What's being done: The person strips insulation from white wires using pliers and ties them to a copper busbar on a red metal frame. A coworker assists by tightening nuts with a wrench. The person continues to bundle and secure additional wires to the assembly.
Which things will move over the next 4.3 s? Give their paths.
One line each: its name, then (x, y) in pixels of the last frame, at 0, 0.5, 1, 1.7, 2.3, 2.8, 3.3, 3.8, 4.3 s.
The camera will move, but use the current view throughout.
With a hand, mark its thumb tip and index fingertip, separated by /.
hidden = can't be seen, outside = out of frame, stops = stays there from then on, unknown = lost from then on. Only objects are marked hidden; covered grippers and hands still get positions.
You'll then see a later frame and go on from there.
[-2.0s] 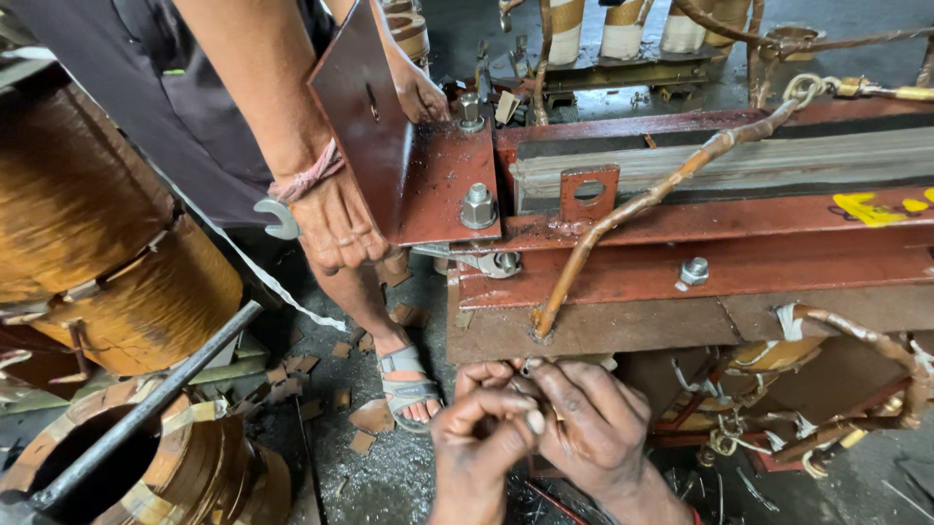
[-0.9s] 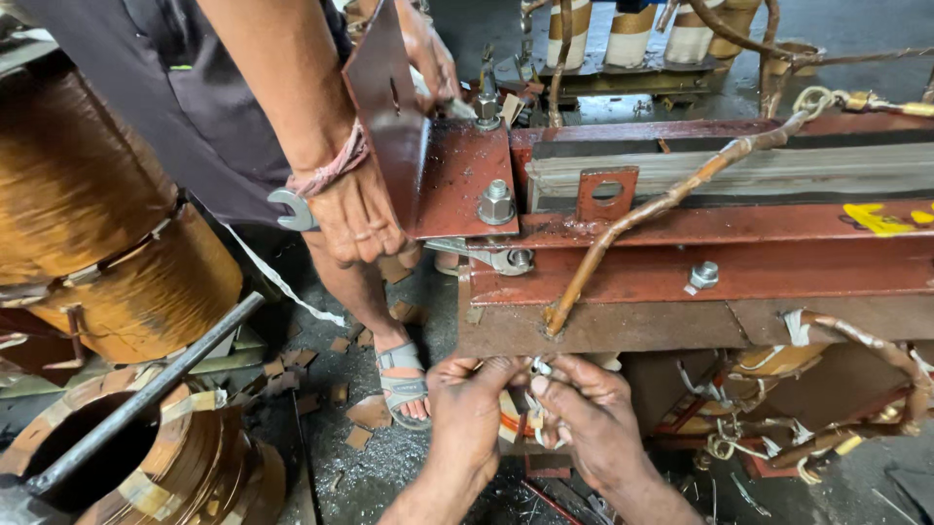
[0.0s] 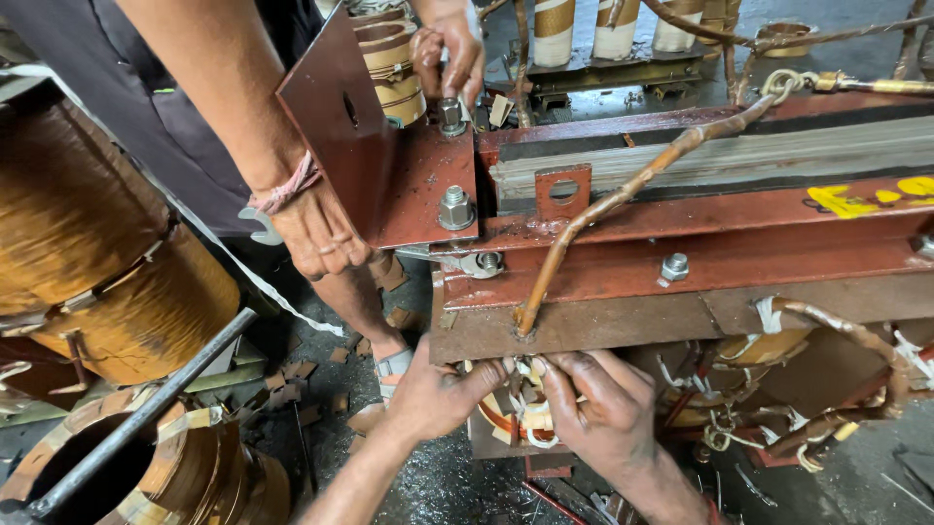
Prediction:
left hand: (510, 371)/(508, 351) (500, 379)/(486, 351) (498, 382)/(500, 374) (501, 382)/(502, 363) (510, 375)/(512, 356) (491, 392)/(475, 362) (493, 401)/(482, 372) (497, 397)/(474, 372) (457, 432)/(449, 419)
right hand: (548, 367)/(551, 356) (551, 371)/(555, 359) (543, 384)/(533, 377) (539, 390)/(533, 384) (556, 432)/(551, 431) (543, 454)/(547, 418) (524, 427)/(528, 418) outside outside

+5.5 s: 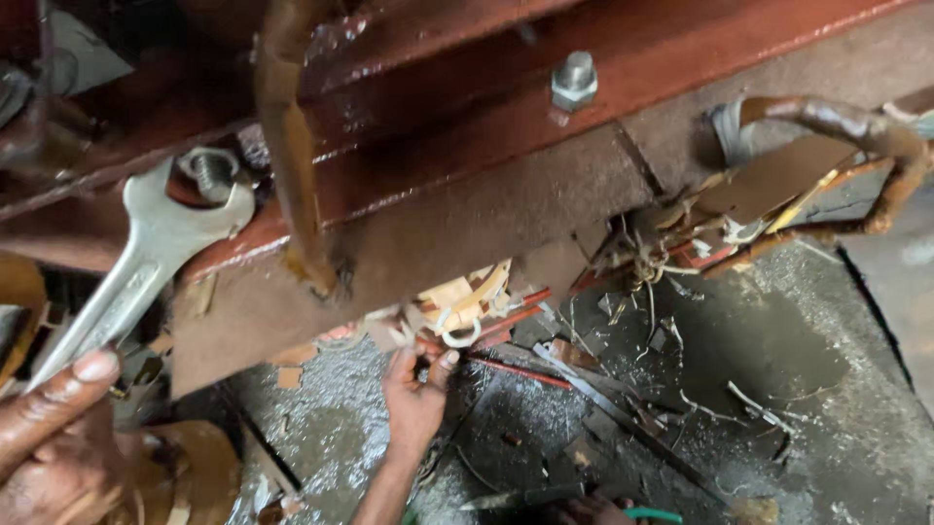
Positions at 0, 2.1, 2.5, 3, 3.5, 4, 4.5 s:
long paper-wrapped copper lead with brass terminal: (285, 102) (285, 102) (285, 102) (285, 102) outside outside outside
left hand: (453, 356)/(439, 354) (417, 413)/(372, 403) (378, 332)/(348, 308) (409, 277)/(393, 262) (427, 270)/(415, 268) (421, 274)/(407, 273) (421, 270)/(406, 269)

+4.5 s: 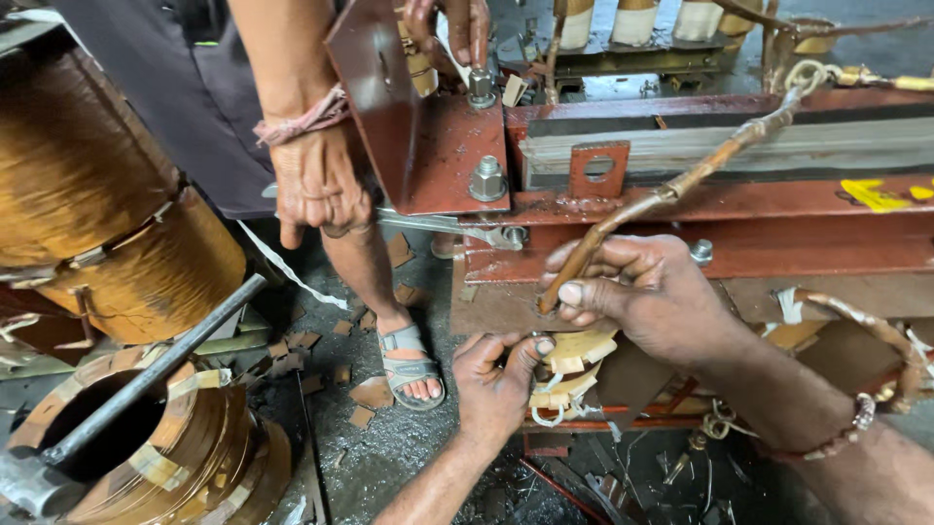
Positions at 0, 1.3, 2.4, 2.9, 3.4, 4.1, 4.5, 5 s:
long paper-wrapped copper lead with brass terminal: (671, 191) (704, 156) (744, 72) (651, 172) (590, 188) (573, 178) (616, 193) (626, 181)
left hand: (545, 345)/(532, 342) (495, 337)/(486, 324) (755, 88)/(738, 120) (556, 252)/(539, 207) (526, 444)/(514, 412) (526, 419)/(527, 410) (527, 422)/(528, 409) (516, 401)/(535, 411)
right hand: (562, 293)/(549, 270) (531, 291)/(552, 286) outside unknown

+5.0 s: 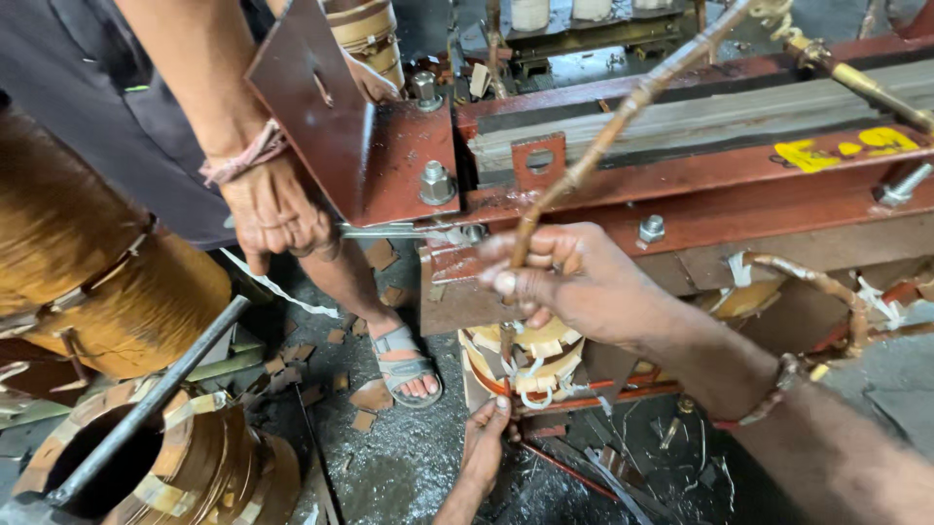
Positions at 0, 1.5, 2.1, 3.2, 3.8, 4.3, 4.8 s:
long paper-wrapped copper lead with brass terminal: (584, 165) (594, 114) (576, 92) (617, 93) (606, 154) (540, 163) (441, 195)
left hand: (508, 388)/(528, 395) (463, 309)/(449, 263) (547, 126)/(550, 136) (587, 133)/(576, 135) (495, 308)/(466, 268) (517, 423)/(503, 399) (504, 419)/(510, 411)
right hand: (499, 282)/(480, 262) (609, 178)/(601, 176) outside outside unknown

